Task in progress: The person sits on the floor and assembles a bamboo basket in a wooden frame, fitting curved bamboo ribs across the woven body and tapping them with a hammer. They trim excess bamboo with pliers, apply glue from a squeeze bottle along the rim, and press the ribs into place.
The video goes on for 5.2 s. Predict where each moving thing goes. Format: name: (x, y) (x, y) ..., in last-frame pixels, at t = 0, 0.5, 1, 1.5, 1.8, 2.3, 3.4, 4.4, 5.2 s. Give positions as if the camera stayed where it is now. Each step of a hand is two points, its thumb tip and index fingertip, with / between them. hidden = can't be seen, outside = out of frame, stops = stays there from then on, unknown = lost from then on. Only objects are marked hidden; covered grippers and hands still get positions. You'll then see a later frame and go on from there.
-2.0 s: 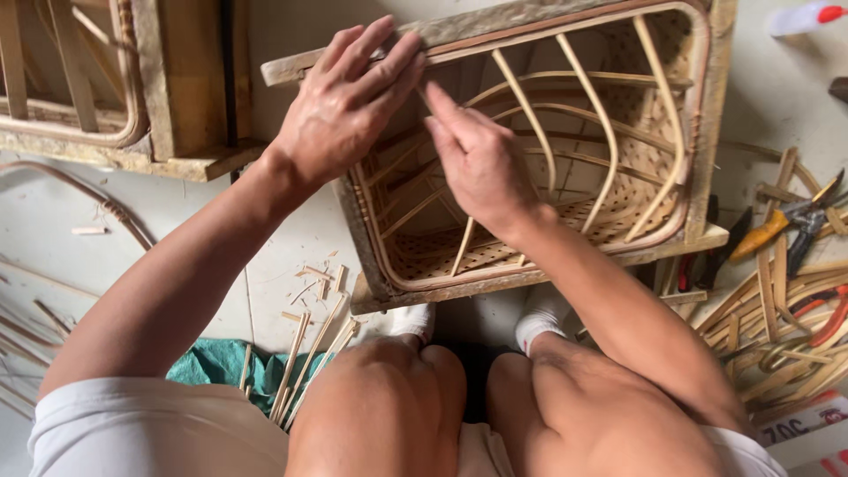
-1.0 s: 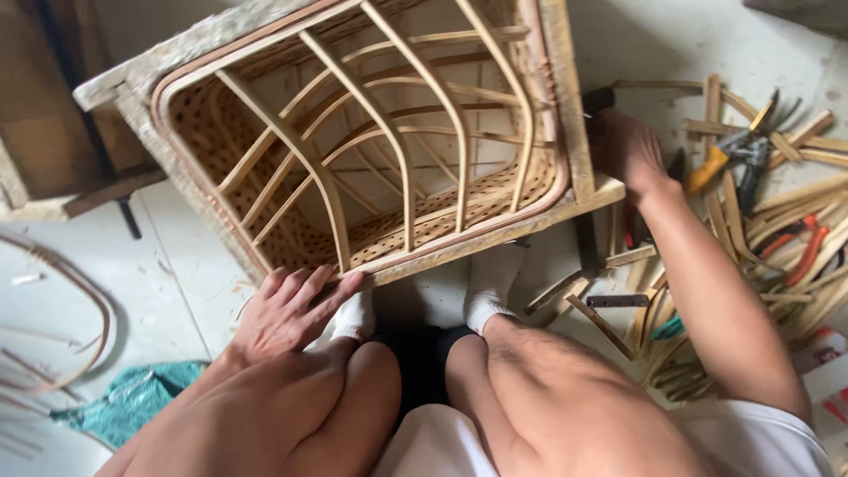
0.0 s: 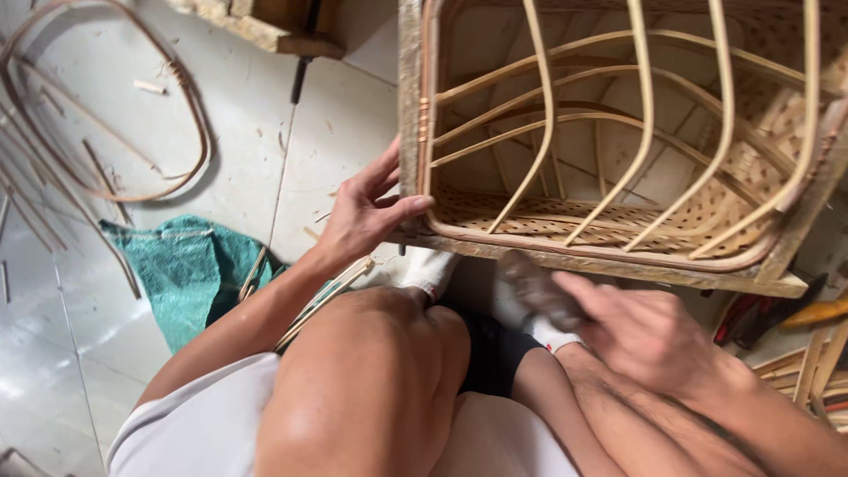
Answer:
bamboo basket in wooden frame: (623, 126) (637, 113) (648, 89) (660, 97) (661, 100) (647, 123) (585, 142) (575, 117) (563, 135)
ball-peen hammer: (556, 302) (445, 231) (462, 119) (450, 9) outside outside outside outside (649, 336)
left hand: (423, 202)/(408, 133) (373, 159)/(413, 145) (385, 156)/(429, 146) (447, 188)/(430, 139) (447, 188)/(429, 140) (441, 191)/(424, 146) outside (431, 245)/(467, 234) (441, 299)/(480, 251)
right hand: (590, 324)/(585, 282) (474, 254)/(455, 201) (484, 154)/(466, 87) (484, 51)/outside outside outside (840, 36)/outside (842, 288)/outside (661, 369)/(692, 335)

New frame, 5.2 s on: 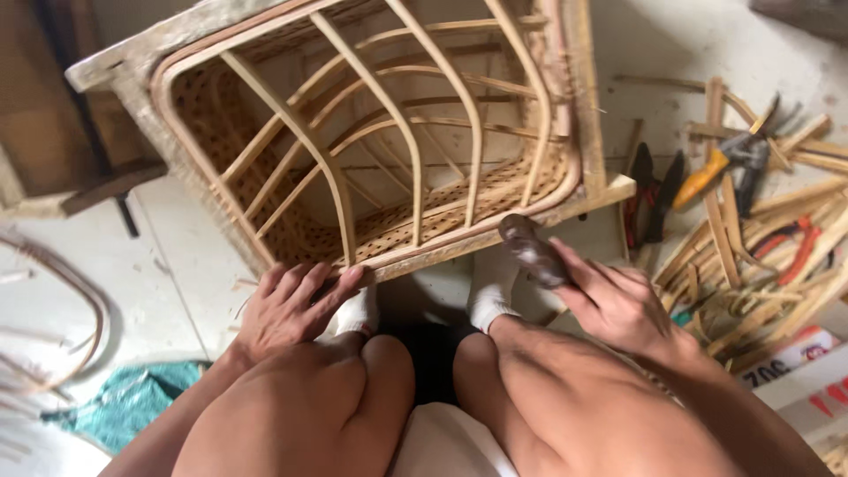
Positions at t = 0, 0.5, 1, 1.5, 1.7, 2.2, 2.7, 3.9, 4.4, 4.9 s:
bamboo basket in wooden frame: (371, 133) (404, 119) (426, 99) (385, 121) (370, 116) (384, 108) (399, 113) (360, 130) (394, 111) (443, 108)
ball-peen hammer: (543, 261) (412, 288) (341, 293) (493, 262) (648, 224) (674, 218) (563, 242) (559, 262) stops
red and black pliers: (636, 199) (636, 199) (636, 199) (636, 199) (636, 199) (636, 199) (636, 199) (636, 199) (644, 187) (614, 187)
dark-bladed knife: (662, 199) (662, 199) (662, 199) (662, 199) (662, 199) (662, 199) (662, 199) (732, 252) (738, 234) (738, 234)
left hand: (352, 321)/(354, 265) (321, 274)/(272, 237) (286, 244)/(242, 200) (338, 289)/(327, 257) (337, 309)/(342, 265) (286, 251)/(274, 225) (216, 70)/outside (227, 63)/(199, 15) (242, 40)/outside outside
right hand: (563, 286)/(566, 245) (477, 294)/(445, 255) (422, 299)/(383, 259) (535, 271)/(532, 239) (635, 247)/(630, 238) (647, 242)/(632, 251) (557, 259)/(568, 244) (709, 247)/(724, 245) (627, 217)/(664, 195) (646, 211)/(626, 188)

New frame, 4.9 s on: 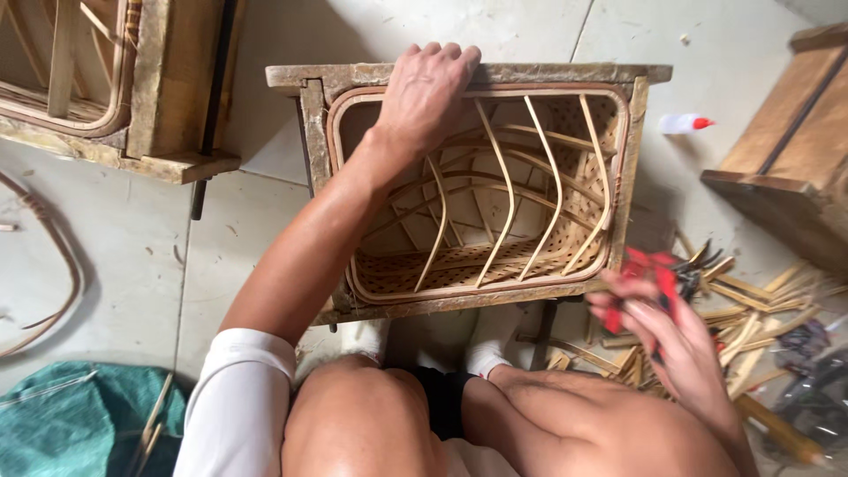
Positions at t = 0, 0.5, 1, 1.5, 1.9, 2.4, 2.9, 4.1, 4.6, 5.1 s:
bamboo basket in wooden frame: (474, 192) (490, 195) (491, 202) (485, 204) (485, 207) (465, 210) (450, 214) (454, 191) (433, 190) (431, 191)
ball-peen hammer: (545, 331) (545, 331) (545, 331) (545, 331) (545, 331) (545, 331) (545, 331) (545, 331) (545, 331) (557, 318)
red and black pliers: (639, 285) (543, 160) (549, 151) (502, 158) (501, 161) (654, 172) (644, 165) (712, 282) (613, 313) (610, 308)
left hand: (449, 81)/(463, 65) (472, 80)/(481, 68) (475, 94)/(483, 78) (426, 6)/(393, 45) (427, 9)/(391, 66) (519, 34)/(458, 84) (545, 41)/(489, 95) (406, 271)/(421, 240) (344, 331)/(387, 307) (357, 327)/(392, 307)
right hand: (635, 306)/(618, 287) (561, 199)/(539, 180) (577, 194)/(564, 208) (533, 217)/(503, 206) (525, 214)/(506, 211) (659, 222)/(627, 204) (655, 220)/(618, 207) (674, 312)/(681, 311) (589, 334)/(602, 334) (529, 319)/(544, 313)

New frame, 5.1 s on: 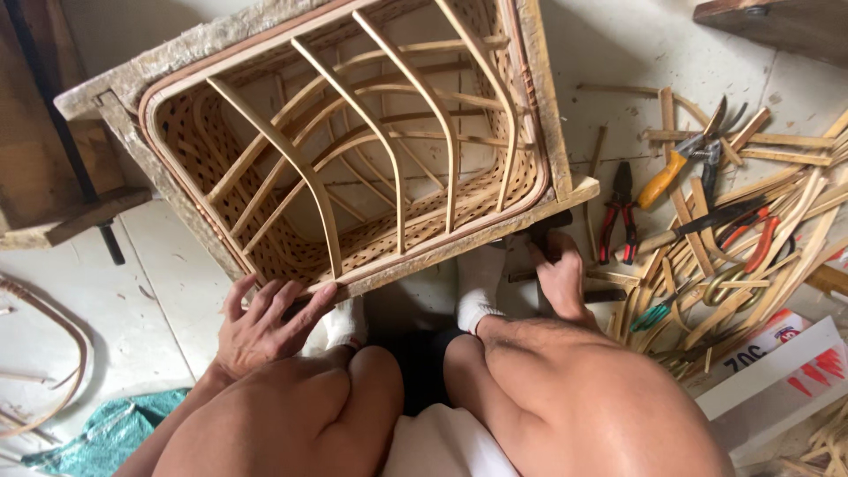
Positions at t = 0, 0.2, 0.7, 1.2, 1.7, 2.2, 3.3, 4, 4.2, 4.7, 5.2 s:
bamboo basket in wooden frame: (347, 143) (350, 138) (354, 140) (384, 129) (397, 108) (395, 106) (359, 140) (343, 144) (344, 143) (351, 136) (350, 51)
ball-peen hammer: (547, 238) (579, 252) (540, 245) (451, 263) (282, 297) (134, 234) outside (592, 187) (590, 213) (633, 179) outside
left hand: (315, 309)/(332, 283) (315, 303)/(333, 279) (318, 302)/(336, 278) (272, 260)/(217, 228) (234, 243)/(244, 215) (261, 243)/(245, 217) (294, 272)/(222, 229) (279, 273)/(216, 234) (277, 272)/(215, 235) (267, 261)/(219, 226) (151, 84)/(104, 41)
right hand: (533, 244)/(550, 233) (571, 268)/(574, 258) (555, 262)/(558, 233) (506, 271)/(481, 235) (383, 285)/(341, 256) (282, 224)/(250, 183) outside/(568, 4) (592, 210)/(586, 218) (593, 241)/(584, 249) (605, 183)/(611, 174) outside

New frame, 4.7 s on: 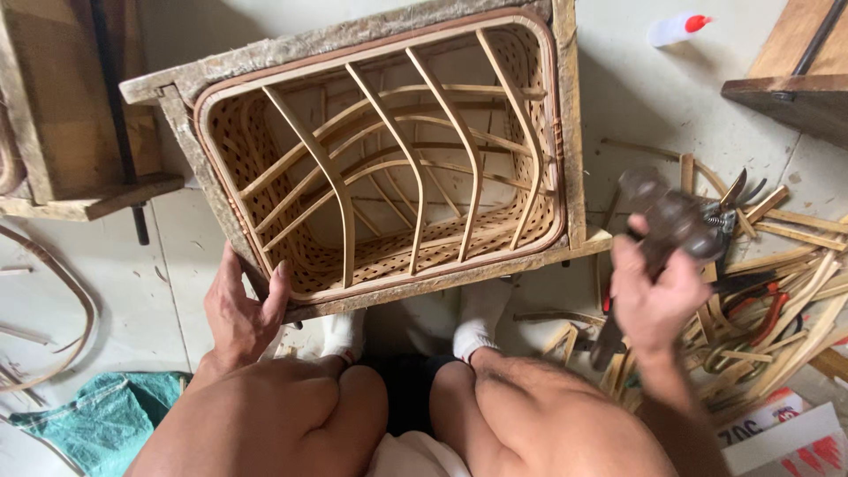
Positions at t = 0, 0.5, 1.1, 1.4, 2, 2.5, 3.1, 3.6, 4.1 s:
bamboo basket in wooden frame: (382, 159) (394, 81) (387, 106) (409, 103) (424, 95) (428, 94) (442, 141) (418, 164) (392, 156)
ball-peen hammer: (656, 245) (662, 41) (611, 182) (605, 235) (603, 16) outside (602, 280) (548, 300) (543, 303)
red and black pliers: (612, 294) (612, 294) (612, 294) (612, 294) (612, 294) (612, 294) (612, 294) (612, 294) (630, 276)
left hand: (281, 268)/(242, 228) (204, 87)/(169, 44) (279, 140)/(214, 78) (288, 95)/(250, 23) (302, 91)/(264, 25) (298, 71)/(280, 26) (347, 269)/(328, 199) (341, 283)/(327, 230) (330, 259)/(314, 208)
right hand: (625, 242)/(633, 234) outside (598, 156)/(599, 158) (593, 221)/(589, 213) outside outside (591, 292)/(598, 285) (537, 304)/(555, 296) (602, 294)/(639, 277)

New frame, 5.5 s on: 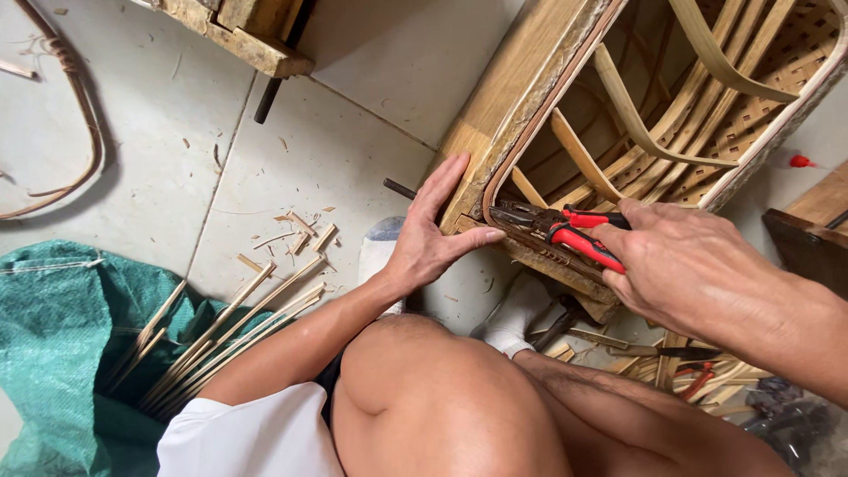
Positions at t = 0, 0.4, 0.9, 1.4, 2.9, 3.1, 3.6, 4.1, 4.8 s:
bamboo basket in wooden frame: (649, 126) (649, 110) (648, 121) (639, 125) (638, 112) (649, 118) (665, 144) stops
red and black pliers: (556, 228) (555, 217) (555, 227) (826, 57) outside outside outside (801, 126) (644, 231)
left hand: (496, 240)/(462, 155) (503, 230)/(472, 150) (497, 233)/(471, 154) outside (586, 29)/outside (504, 149)/(489, 90) (491, 248)/(515, 211) (465, 248)/(505, 226) (460, 252)/(490, 229)
right hand: (620, 278)/(609, 236) (624, 260)/(601, 219) (617, 275)/(587, 227) (781, 127)/(735, 102) outside/(742, 28) outside/(732, 46) outside (772, 138)/outside (682, 213)/(718, 205)

